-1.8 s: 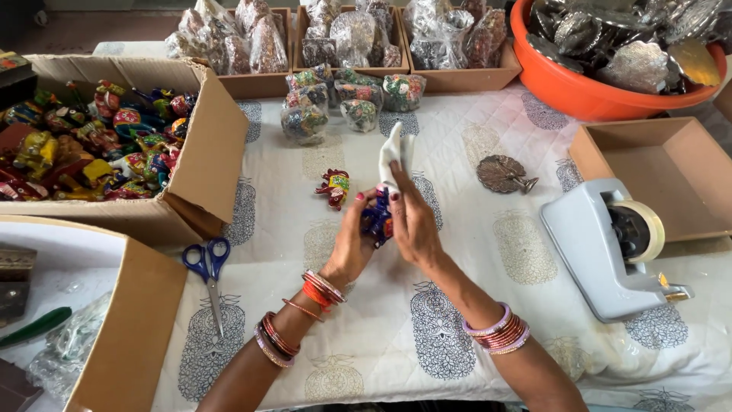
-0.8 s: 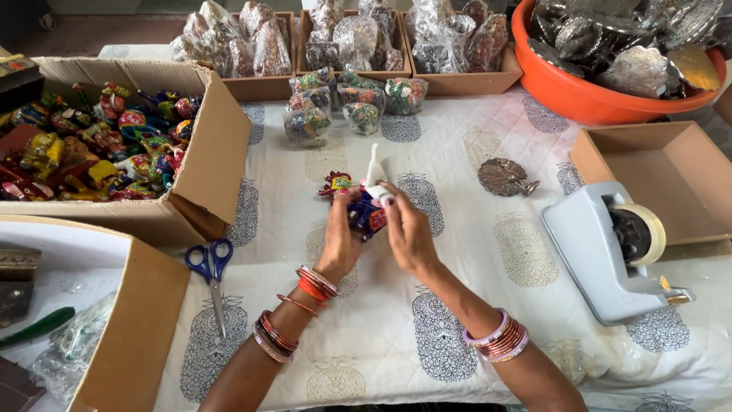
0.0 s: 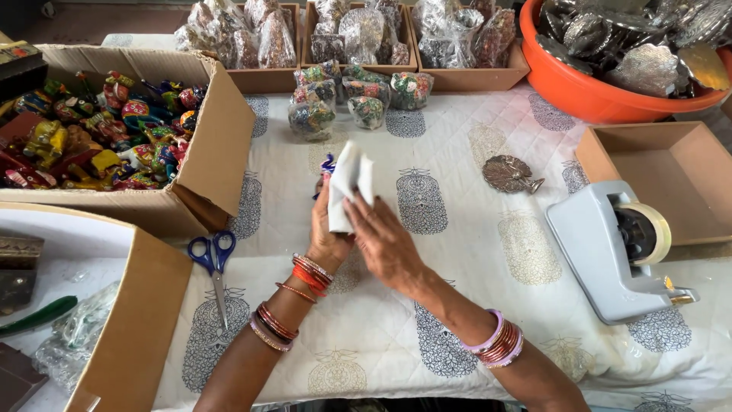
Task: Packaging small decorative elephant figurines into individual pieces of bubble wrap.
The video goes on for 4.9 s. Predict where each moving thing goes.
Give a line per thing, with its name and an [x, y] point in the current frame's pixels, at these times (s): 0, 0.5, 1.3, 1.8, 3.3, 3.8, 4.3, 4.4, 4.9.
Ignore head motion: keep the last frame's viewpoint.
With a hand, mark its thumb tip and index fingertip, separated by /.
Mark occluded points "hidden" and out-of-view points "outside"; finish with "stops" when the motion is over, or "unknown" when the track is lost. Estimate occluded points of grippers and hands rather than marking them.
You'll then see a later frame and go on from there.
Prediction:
blue painted elephant figurine: [326, 177] [332, 170] [368, 186] [367, 184] [383, 187] [391, 198] [386, 196] [368, 185] [375, 187]
white wiping cloth: [349, 185] [359, 181] [397, 163] [397, 161] [382, 166] [392, 166] [392, 161] [385, 179] [392, 175]
left hand: [328, 177]/[353, 171] [331, 177]/[353, 172] [369, 193]/[364, 186] [365, 193]/[360, 190] [374, 196]/[376, 186] [380, 200]/[383, 186] [371, 195]/[380, 186] [358, 189]/[366, 182] [360, 191]/[366, 183]
right hand: [353, 232]/[348, 202] [351, 237]/[358, 195] [381, 207]/[401, 164] [383, 210]/[401, 163] [387, 203]/[397, 163] [411, 188]/[395, 183] [411, 196]/[393, 170] [379, 228]/[385, 163] [391, 206]/[388, 171]

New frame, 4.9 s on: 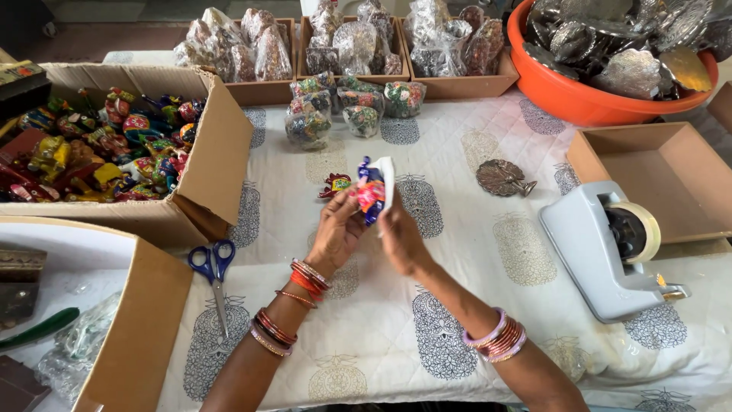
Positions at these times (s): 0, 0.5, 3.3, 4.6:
blue painted elephant figurine: [368, 193] [365, 199] hidden [393, 213]
white wiping cloth: [384, 181] [384, 172] [492, 186] [492, 186]
clear bubble wrap piece: hidden hidden outside [395, 138]
right hand: [384, 211]/[381, 177] [376, 220]/[387, 170] outside [410, 122]/[418, 108]

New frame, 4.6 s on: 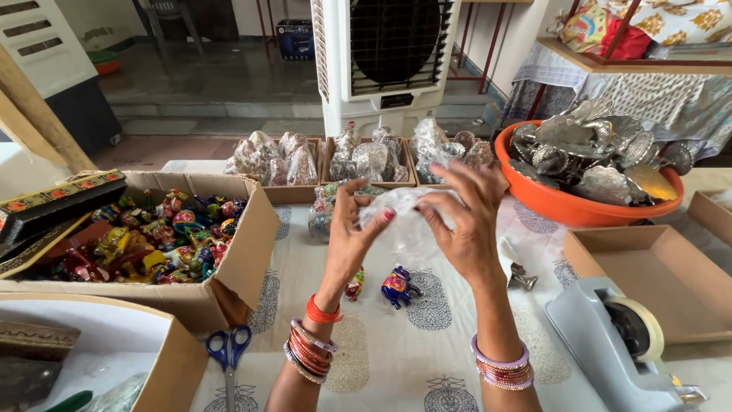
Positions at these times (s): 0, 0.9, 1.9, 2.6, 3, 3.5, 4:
clear bubble wrap piece: [404, 222] [413, 229] [411, 240] [406, 255] [410, 254] [402, 258] [401, 285]
left hand: [391, 213]/[368, 183] [363, 205]/[364, 205] [395, 223]/[387, 228] [392, 222]/[384, 228] [399, 244]/[394, 232] [398, 221]/[406, 229] [394, 218]/[403, 226]
right hand: [416, 210]/[422, 200] [468, 187]/[471, 187] [446, 233]/[434, 199] [449, 201]/[447, 196] [454, 200]/[446, 193] [432, 220]/[431, 200] [418, 248]/[403, 236]

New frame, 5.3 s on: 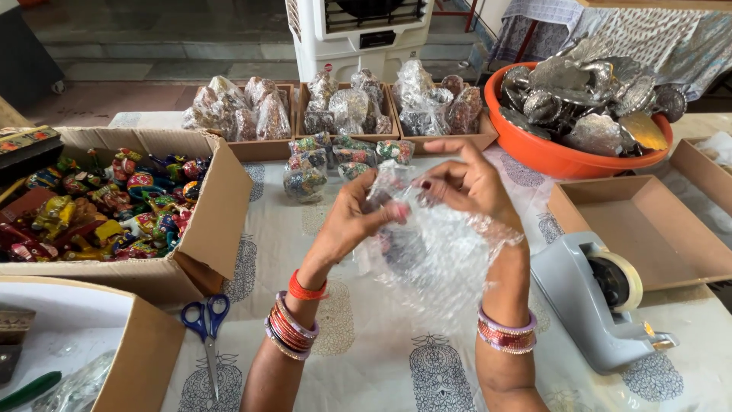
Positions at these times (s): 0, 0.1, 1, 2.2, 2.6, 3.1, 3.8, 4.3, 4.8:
clear bubble wrap piece: [435, 246] [437, 239] [393, 201] [407, 215] [397, 217] [631, 273] outside outside outside
left hand: [402, 204]/[404, 191] [409, 235]/[407, 196] [366, 212]/[349, 188] [418, 275]/[390, 227] [375, 264]/[367, 247] [445, 312]/[444, 291] outside outside outside
right hand: [427, 189]/[429, 148] [438, 180]/[445, 144] [419, 205]/[414, 183] [415, 176]/[417, 159] [426, 184]/[423, 162] [643, 339]/[649, 271] outside outside outside

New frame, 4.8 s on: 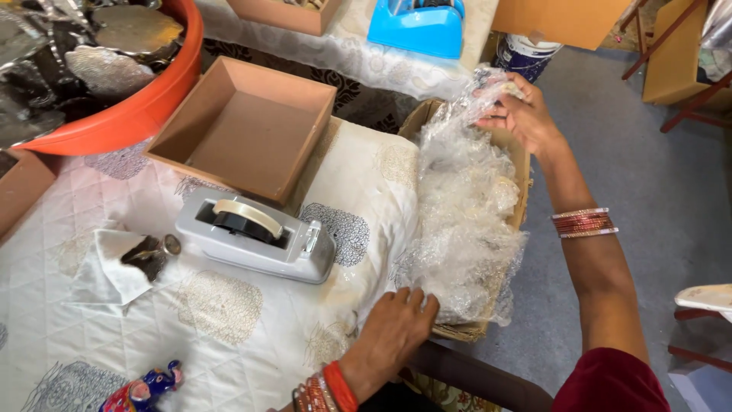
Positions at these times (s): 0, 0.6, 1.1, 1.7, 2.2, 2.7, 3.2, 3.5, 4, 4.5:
blue painted elephant figurine: [142, 391] [142, 391] [142, 391] [142, 391] [142, 391] [142, 391] [142, 391] [142, 391] [20, 399] outside
clear bubble wrap piece: [469, 120] [490, 81] [442, 146] outside outside outside [64, 398] [51, 405] outside outside
left hand: [412, 316]/[424, 296] [369, 293]/[371, 260] [346, 261]/[329, 220] outside outside outside outside/[7, 394] outside outside outside
right hand: [499, 93]/[490, 79] [538, 31]/[525, 9] [467, 65]/[447, 51] [51, 271]/[8, 222] outside outside outside/[26, 334] [71, 338]/[56, 308] [107, 354]/[37, 351] [49, 404]/[17, 387]

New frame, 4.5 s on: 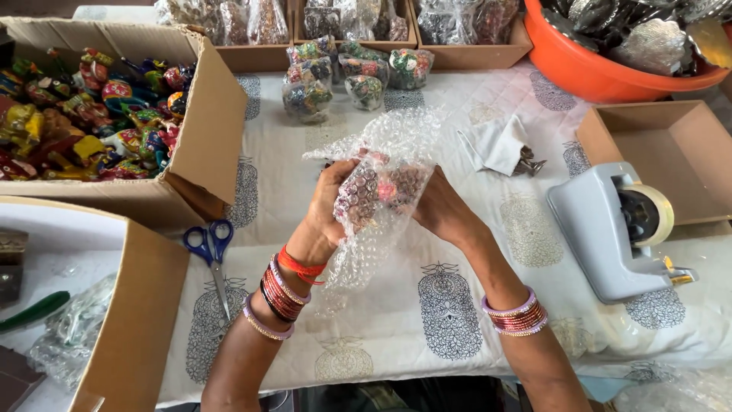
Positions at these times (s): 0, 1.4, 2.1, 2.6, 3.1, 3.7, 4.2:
blue painted elephant figurine: [389, 187] [403, 193] [399, 192] [393, 198] [398, 195] [411, 192] [402, 192]
clear bubble wrap piece: [375, 189] [401, 192] [392, 174] [392, 191] [404, 197] [420, 191] [427, 192]
left hand: [355, 161]/[380, 160] [381, 205]/[386, 198] [359, 176]/[355, 164] [384, 172]/[378, 159] [383, 160]/[371, 154] [413, 203]/[406, 168] [392, 216]/[404, 177]
right hand: [391, 199]/[386, 171] [443, 152]/[453, 135] [456, 163]/[450, 147] [439, 163]/[431, 149] [470, 184]/[467, 161] [470, 194]/[462, 169] [472, 200]/[463, 174]

